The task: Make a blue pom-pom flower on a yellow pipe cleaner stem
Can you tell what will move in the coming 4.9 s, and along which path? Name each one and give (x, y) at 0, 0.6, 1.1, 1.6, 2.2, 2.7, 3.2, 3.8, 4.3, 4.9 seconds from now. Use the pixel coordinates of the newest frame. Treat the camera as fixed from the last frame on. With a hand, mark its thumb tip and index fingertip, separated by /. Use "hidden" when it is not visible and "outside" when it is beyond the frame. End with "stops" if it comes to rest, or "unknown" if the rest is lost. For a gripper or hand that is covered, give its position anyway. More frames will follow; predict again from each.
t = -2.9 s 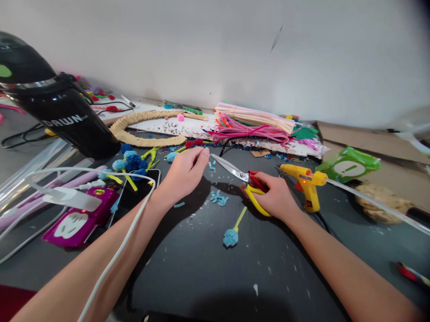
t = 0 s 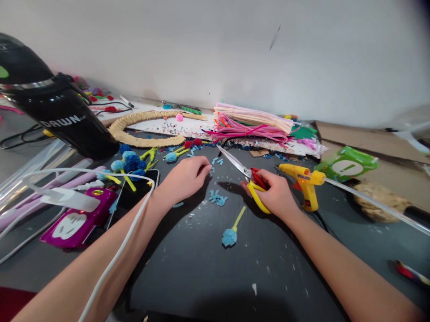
small light blue pipe cleaner piece: hidden (210, 166) (210, 162) (209, 157) (212, 157) stops
left hand: (211, 168)/(209, 174) (210, 168)/(212, 168) (209, 160)/(209, 162) (209, 155)/(209, 157) (213, 158)/(213, 163) (211, 158)/(213, 161) (212, 158)/(213, 162) stops

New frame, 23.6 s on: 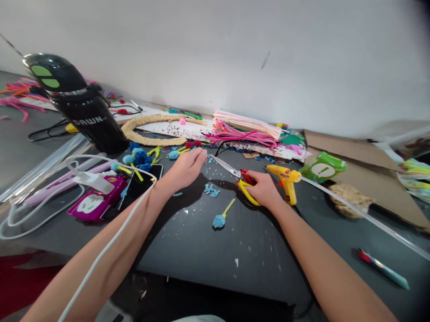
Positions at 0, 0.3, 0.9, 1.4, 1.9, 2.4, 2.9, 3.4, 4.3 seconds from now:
scissors with red and yellow handles: (239, 174) (240, 174) (239, 175) (245, 171) (247, 168) (243, 171) (242, 170) (239, 171) (238, 174)
left hand: (208, 152)/(202, 165) (208, 153)/(203, 164) (208, 153)/(204, 164) (211, 165)/(205, 174) (206, 170)/(207, 173) (204, 163)/(207, 162) (202, 158)/(202, 160) (207, 156)/(207, 156) (204, 151)/(202, 158)

